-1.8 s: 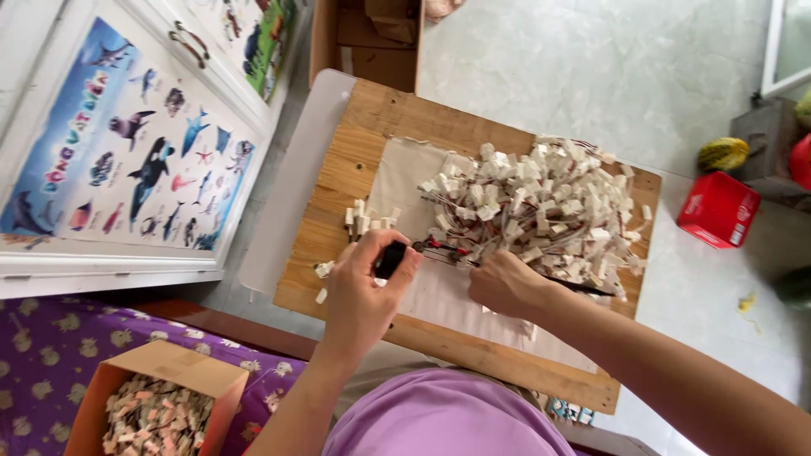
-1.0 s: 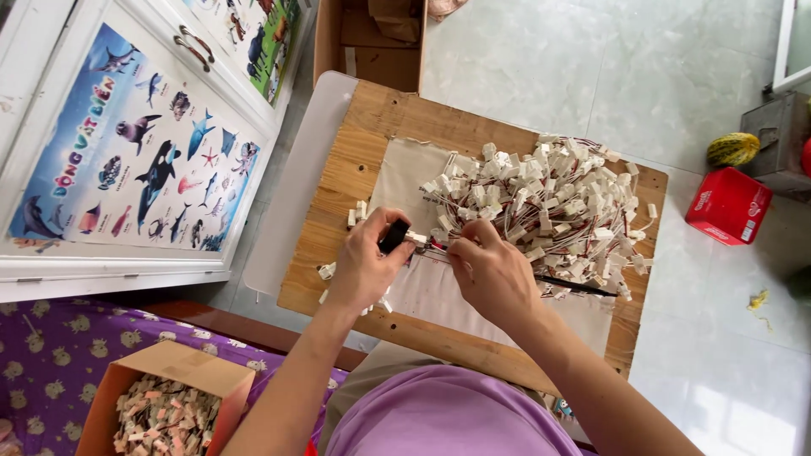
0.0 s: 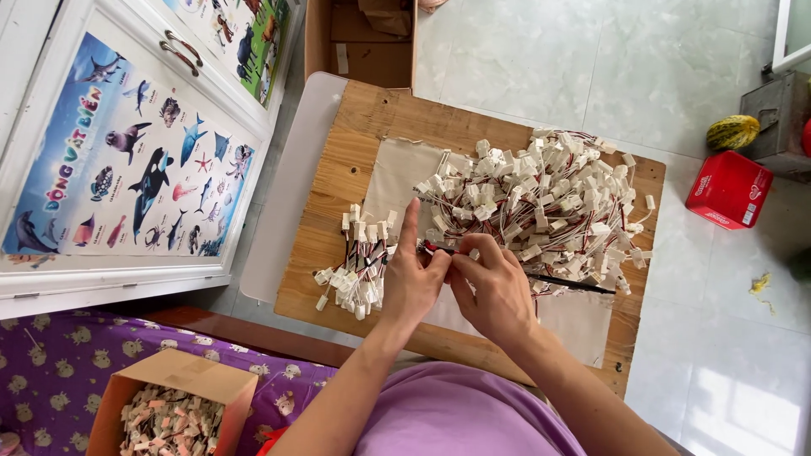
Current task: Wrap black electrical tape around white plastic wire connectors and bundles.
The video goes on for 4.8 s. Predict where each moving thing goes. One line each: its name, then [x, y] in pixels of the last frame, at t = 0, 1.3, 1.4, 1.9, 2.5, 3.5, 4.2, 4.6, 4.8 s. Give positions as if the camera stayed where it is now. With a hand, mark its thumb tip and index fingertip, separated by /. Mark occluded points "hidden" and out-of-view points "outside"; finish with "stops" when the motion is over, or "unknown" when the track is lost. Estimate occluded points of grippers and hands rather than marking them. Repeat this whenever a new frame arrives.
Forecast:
black electrical tape roll: [427, 258] [478, 299] [458, 296] [442, 300] [423, 326] [355, 220] [383, 228] [368, 236] [417, 271]
wire bundle with white connectors: [446, 251] [472, 266] [475, 267] [449, 290] [458, 272] hidden hidden hidden hidden
left hand: [443, 253]/[407, 196] [478, 365]/[443, 222] [454, 339]/[410, 245] [440, 300]/[448, 283] [429, 297]/[433, 302] [391, 221]/[360, 202] [408, 238]/[390, 213] [397, 244]/[383, 223] [417, 274]/[420, 247]
right hand: [451, 277]/[450, 265] [483, 280]/[474, 280] [490, 274]/[478, 271] [450, 290]/[442, 270] [468, 277]/[463, 263] [529, 253]/[525, 237] [436, 257]/[436, 250] [444, 268]/[448, 268] [452, 273]/[450, 269]

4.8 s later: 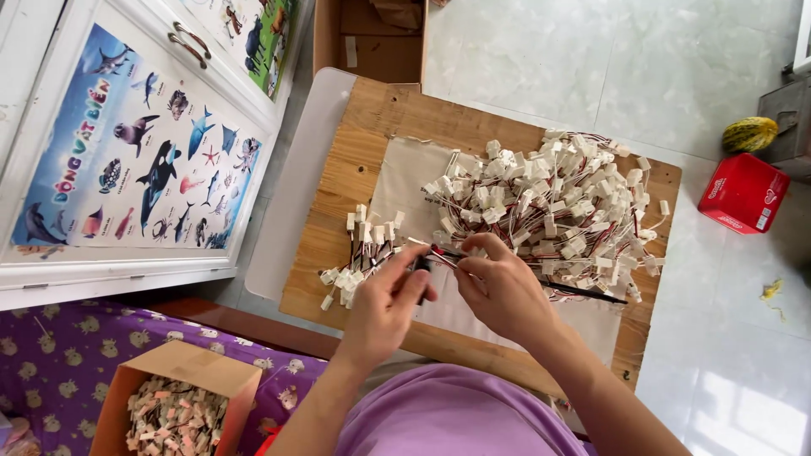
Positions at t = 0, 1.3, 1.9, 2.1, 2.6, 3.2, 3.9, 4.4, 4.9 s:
black electrical tape roll: [422, 272] [462, 274] [473, 321] [449, 288] [435, 270] [424, 332] [387, 242] [382, 233] [400, 228]
wire bundle with white connectors: [444, 257] hidden [478, 284] [461, 298] [441, 272] [435, 302] [419, 278] hidden hidden
left hand: [422, 275]/[425, 247] [418, 245]/[409, 156] [434, 336]/[421, 189] [431, 309]/[392, 201] [450, 294]/[383, 192] [429, 295]/[440, 300] [421, 249]/[404, 228] [414, 231]/[397, 216] [433, 233]/[417, 215]
right hand: [457, 275]/[456, 270] [470, 306]/[462, 299] [492, 293]/[476, 302] [482, 303]/[472, 323] [455, 281]/[449, 265] [452, 294]/[446, 282] [464, 286]/[443, 270] [544, 240]/[532, 226] [450, 266]/[452, 246]

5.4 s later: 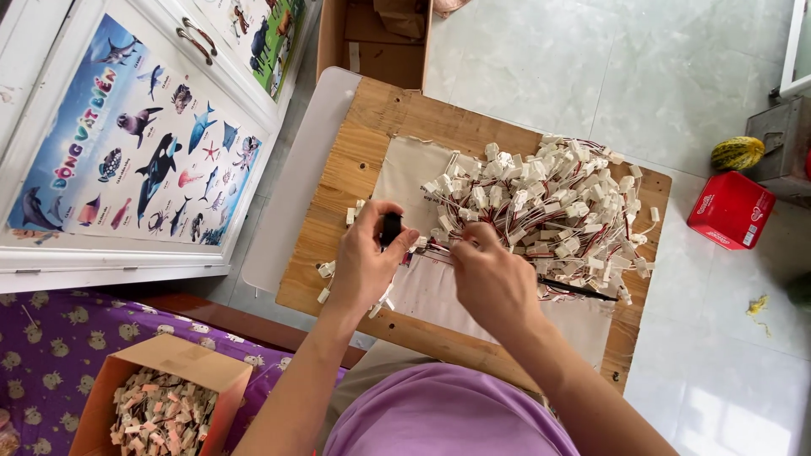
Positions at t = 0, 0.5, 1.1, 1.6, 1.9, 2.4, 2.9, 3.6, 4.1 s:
black electrical tape roll: [390, 229] [447, 274] [444, 276] [472, 299] [481, 278] [452, 275] [452, 293] [447, 258] [448, 250]
wire bundle with white connectors: [440, 250] [454, 258] [453, 256] [472, 268] [495, 307] [460, 292] [453, 279] [457, 287] [463, 286]
left hand: [415, 230]/[399, 213] [449, 271]/[408, 205] [424, 244]/[393, 201] [428, 304]/[395, 199] [393, 249]/[411, 171] [460, 307]/[435, 222] [447, 301]/[450, 244] [442, 289]/[426, 209] [444, 257]/[434, 175]
right hand: [451, 257]/[451, 253] [464, 272]/[465, 269] [467, 267]/[462, 258] [488, 280]/[479, 276] [470, 296]/[462, 295] [472, 301]/[466, 302] [465, 290]/[457, 270] [464, 300]/[468, 284] [471, 302]/[467, 286]

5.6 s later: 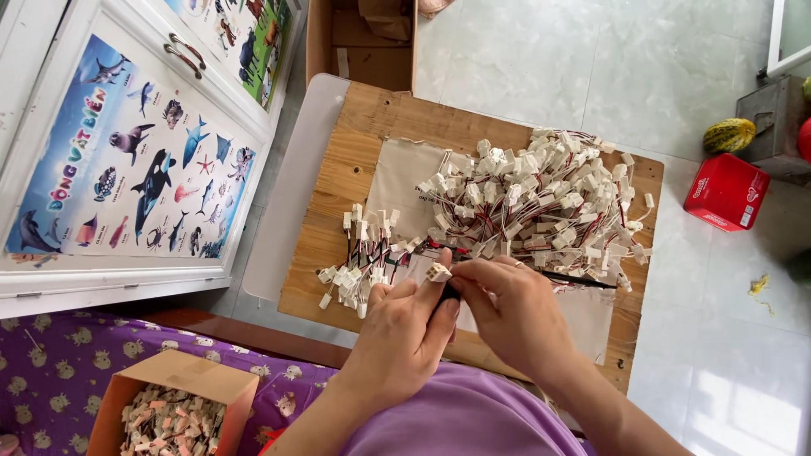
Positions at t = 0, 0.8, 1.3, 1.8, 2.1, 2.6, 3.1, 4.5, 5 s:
black electrical tape roll: [449, 295] [384, 255] [398, 253] [324, 216] [420, 241] [388, 231] [443, 267] [457, 295] [449, 285]
wire bundle with white connectors: [451, 277] [438, 265] [429, 287] hidden hidden hidden hidden hidden hidden
wire bundle with white connectors: hidden hidden hidden hidden [470, 240] [436, 245] [448, 253] [466, 255] [464, 263]
left hand: [455, 304]/[447, 274] [413, 273]/[411, 257] [425, 262]/[411, 239] [352, 213]/[336, 209] [455, 249]/[429, 224] [417, 236]/[397, 220] [442, 276]/[407, 209] [432, 298]/[387, 205] [452, 305]/[401, 208]
right hand: [458, 283]/[450, 267] [454, 277]/[441, 277] [439, 290]/[424, 278] [522, 233]/[500, 237] [482, 239]/[481, 235] [446, 254]/[449, 250] [460, 271]/[458, 266] [485, 259]/[477, 260] [494, 272]/[478, 272]

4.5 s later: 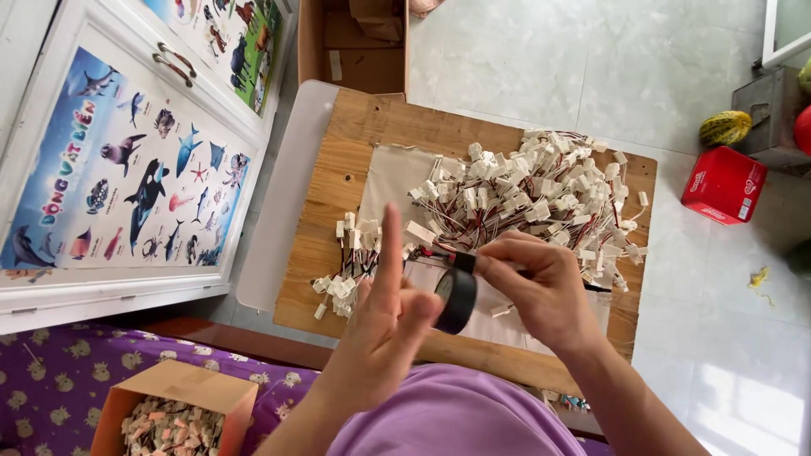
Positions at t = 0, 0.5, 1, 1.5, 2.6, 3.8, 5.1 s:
black electrical tape roll: [454, 300] [447, 289] [435, 290] hidden [394, 257] [369, 239] [443, 267]
wire bundle with white connectors: [464, 258] [462, 266] [447, 270] [450, 261] [429, 280] hidden hidden
wire bundle with white connectors: hidden hidden hidden hidden hidden [501, 239] [446, 256]
left hand: [428, 304]/[384, 210] [449, 309]/[398, 212] [449, 282]/[450, 288] [447, 276]/[444, 280] [420, 267]/[408, 243] [394, 232]/[378, 223] [444, 271]/[395, 207]
right hand: [483, 263]/[475, 263] [492, 275]/[476, 275] [457, 277]/[446, 259] [465, 266]/[464, 257] [434, 291]/[423, 285] [511, 222]/[508, 217] [464, 274]/[459, 272]

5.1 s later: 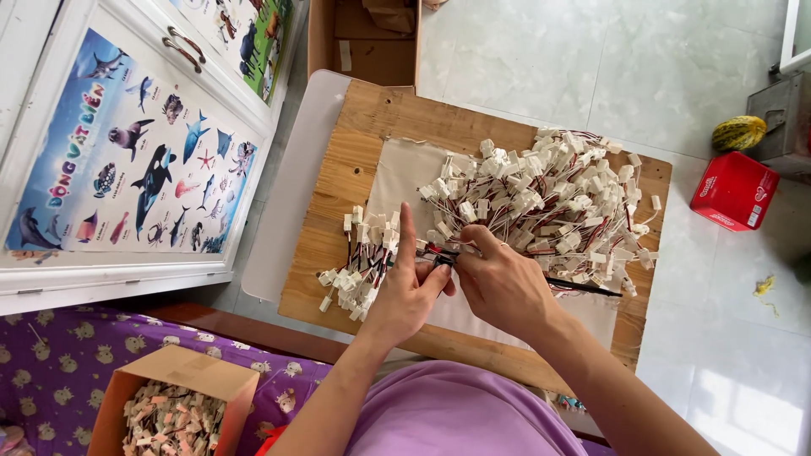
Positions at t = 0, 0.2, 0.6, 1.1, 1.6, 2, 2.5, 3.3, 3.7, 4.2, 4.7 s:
black electrical tape roll: [442, 265] [441, 264] [441, 263] [440, 264] [439, 265] [457, 281] [460, 298] [443, 320] [441, 273] [436, 295] [422, 355]
wire bundle with white connectors: [446, 253] [446, 251] [447, 252] [448, 251] [443, 291] [461, 260] [460, 267] [450, 291] [444, 274] [442, 285] [413, 342]
left hand: [444, 269]/[395, 204] [441, 271]/[395, 201] [443, 270]/[394, 199] [446, 254]/[406, 203] [369, 205]/[385, 175] [432, 300]/[384, 230] [388, 240]/[399, 205] [430, 270]/[450, 284] [440, 291]/[435, 238] [442, 296]/[447, 288] [438, 313]/[449, 316]
right hand: [464, 272]/[459, 270] [462, 273]/[461, 273] [463, 272]/[461, 275] [461, 276]/[456, 260] [462, 306]/[456, 305] [478, 270]/[466, 278] [481, 280]/[468, 282] [460, 295]/[453, 303] [459, 286]/[457, 284] [455, 293]/[449, 279] [434, 339]/[424, 321]

